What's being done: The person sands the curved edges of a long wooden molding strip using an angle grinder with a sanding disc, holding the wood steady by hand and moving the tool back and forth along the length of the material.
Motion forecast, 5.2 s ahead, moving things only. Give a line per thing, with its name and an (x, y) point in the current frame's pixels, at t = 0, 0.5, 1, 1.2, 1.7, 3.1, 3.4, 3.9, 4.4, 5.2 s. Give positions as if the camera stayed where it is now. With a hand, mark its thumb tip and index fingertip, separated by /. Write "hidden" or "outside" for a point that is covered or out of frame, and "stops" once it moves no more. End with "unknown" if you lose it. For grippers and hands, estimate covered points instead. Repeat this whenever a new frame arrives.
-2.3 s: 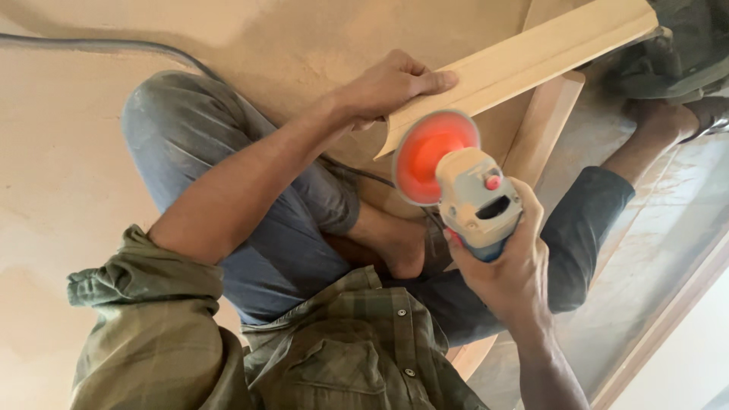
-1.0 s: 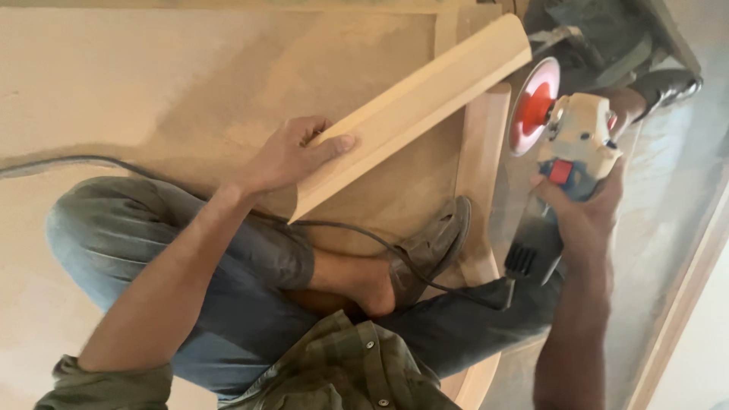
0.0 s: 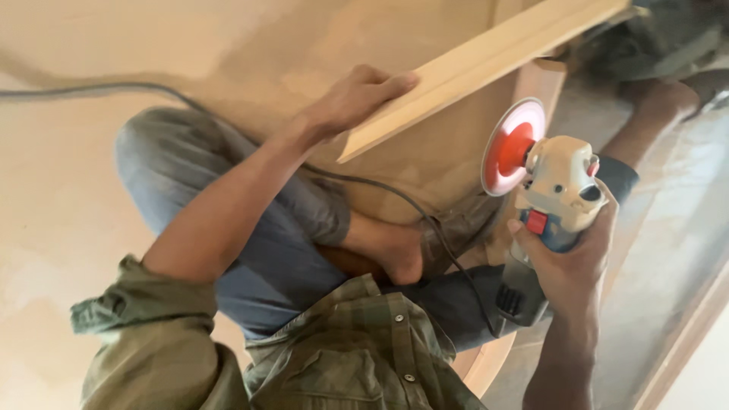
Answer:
long wooden molding strip: (484, 61) (466, 61) (477, 72) (481, 72) (470, 55) (465, 52) (471, 50) (468, 72) (455, 54) (481, 71)
corded angle grinder with orange sanding disc: (550, 213) (411, 223) (578, 147) (674, 101) (477, 198) (426, 208) (473, 176) (654, 108) (403, 211) (662, 129)
left hand: (412, 80)/(397, 109) (403, 74)/(390, 110) (411, 78)/(402, 106) (413, 80)/(406, 105) (401, 70)/(394, 109) (404, 65)/(386, 98) (406, 66)/(381, 100) (400, 80)/(391, 103) (391, 66)/(387, 110) (401, 79)/(398, 110)
right hand: (514, 220)/(579, 178) (404, 244)/(443, 182) (540, 164)/(613, 120) (634, 127)/(701, 89) (451, 221)/(508, 163) (418, 232)/(457, 168) (451, 199)/(504, 142) (610, 133)/(687, 79) (393, 231)/(432, 169) (622, 148)/(722, 111)

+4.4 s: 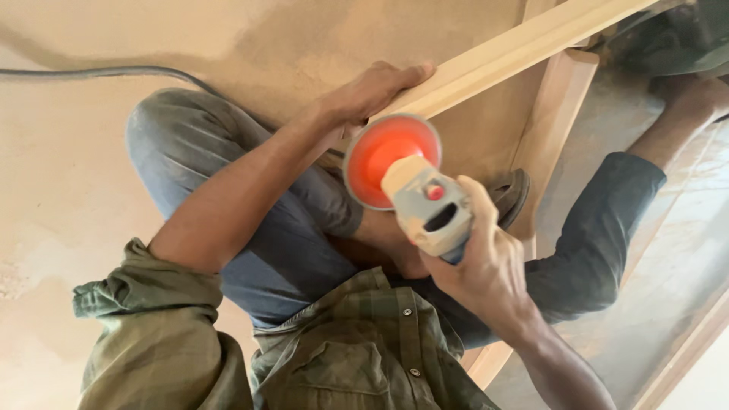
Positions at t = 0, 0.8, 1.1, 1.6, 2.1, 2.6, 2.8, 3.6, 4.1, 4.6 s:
long wooden molding strip: (501, 57) (527, 77) (510, 55) (517, 56) (529, 56) (525, 60) (526, 78) (516, 58) (513, 64) (531, 82)
corded angle grinder with orange sanding disc: (433, 219) (719, 153) (507, 203) (582, 160) (582, 177) (539, 172) (698, 134) (469, 205) (610, 150) (657, 223)
left hand: (432, 65)/(421, 110) (441, 80)/(433, 111) (427, 67)/(428, 104) (434, 72)/(431, 112) (444, 64)/(431, 99) (447, 67)/(422, 103) (451, 76)/(424, 100) (442, 62)/(410, 97) (439, 65)/(421, 87) (446, 135)/(425, 88)
right hand: (420, 237)/(468, 178) (671, 170)/outside (477, 227)/(538, 172) (544, 179)/(609, 143) (538, 197)/(609, 147) (513, 198)/(572, 150) (648, 152)/outside (440, 230)/(503, 169) (564, 167)/(643, 128) (654, 231)/(643, 198)

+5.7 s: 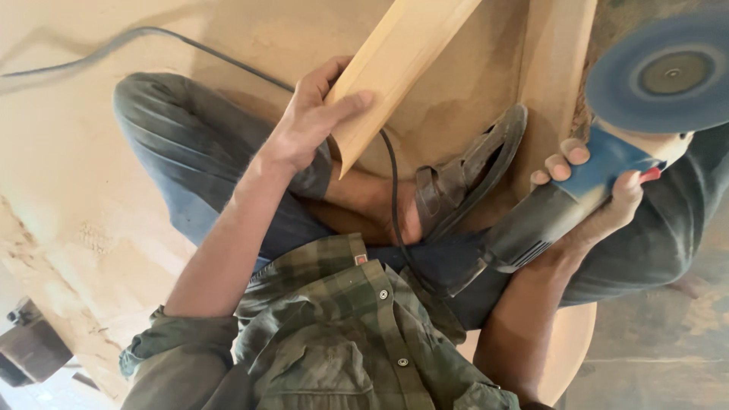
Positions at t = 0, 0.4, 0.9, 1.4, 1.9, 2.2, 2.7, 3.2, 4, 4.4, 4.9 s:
long wooden molding strip: (419, 28) (409, 44) (420, 52) (426, 68) (434, 27) (413, 10) outside outside (362, 3) outside (406, 8)
corded angle grinder with orange sanding disc: (604, 171) (592, 169) (601, 169) (596, 173) (620, 177) (629, 139) (416, 150) (438, 116) (512, 73) (401, 143) outside
left hand: (371, 94)/(371, 64) (354, 79)/(379, 67) (367, 96)/(387, 73) (375, 103)/(389, 77) (370, 98)/(378, 59) (342, 52)/(354, 29) outside (259, 13)/(333, 8) outside/(341, 8) (243, 0)/(337, 12) (323, 31)/(354, 24)
right hand: (635, 179)/(599, 144) (623, 179)/(585, 147) (678, 189)/(590, 152) (666, 188)/(584, 159) (704, 187)/(621, 149) (717, 121)/(638, 105) (400, 181)/(436, 94) (416, 151)/(454, 68) (474, 114)/(536, 39) (396, 174)/(412, 98) (587, 36)/outside

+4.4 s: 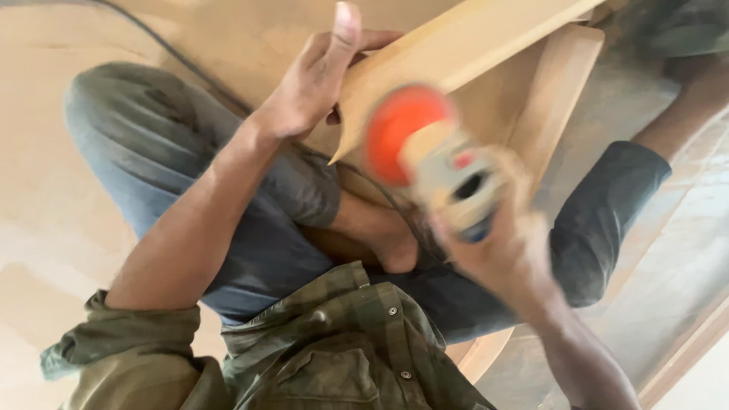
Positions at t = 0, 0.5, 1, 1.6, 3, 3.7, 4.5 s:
long wooden molding strip: (467, 46) (482, 63) (508, 38) (508, 49) (481, 62) (484, 69) (466, 66)
corded angle grinder with orange sanding disc: (456, 191) (649, 91) (512, 161) (707, 133) (715, 105) outside (686, 106)
left hand: (343, 22)/(401, 40) (403, 67)/(412, 56) (410, 81)/(409, 53) (391, 80)/(398, 76) (386, 81)/(379, 112) (389, 87)/(373, 118) (370, 83)/(371, 118)
right hand: (438, 216)/(482, 155) (599, 119)/(690, 72) (499, 192)/(570, 127) (662, 140)/(727, 111) (651, 125)/outside (675, 118)/outside (630, 129)/outside

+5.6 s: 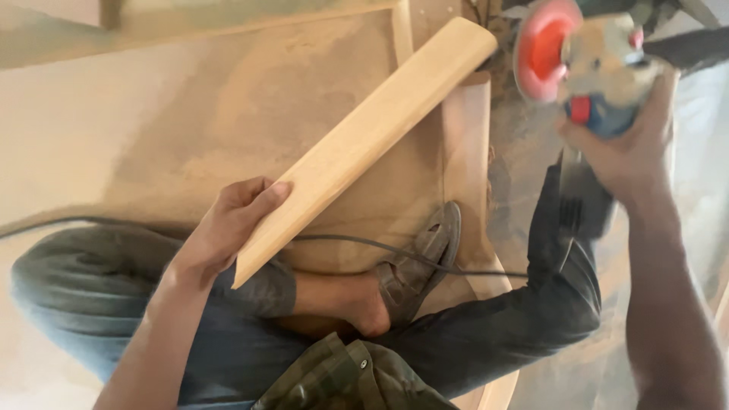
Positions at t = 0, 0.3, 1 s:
corded angle grinder with orange sanding disc: (598, 100) (484, 201) (551, 121)
right hand: (560, 122)/(625, 72) (455, 233)/(509, 158) (521, 148)/(571, 97)

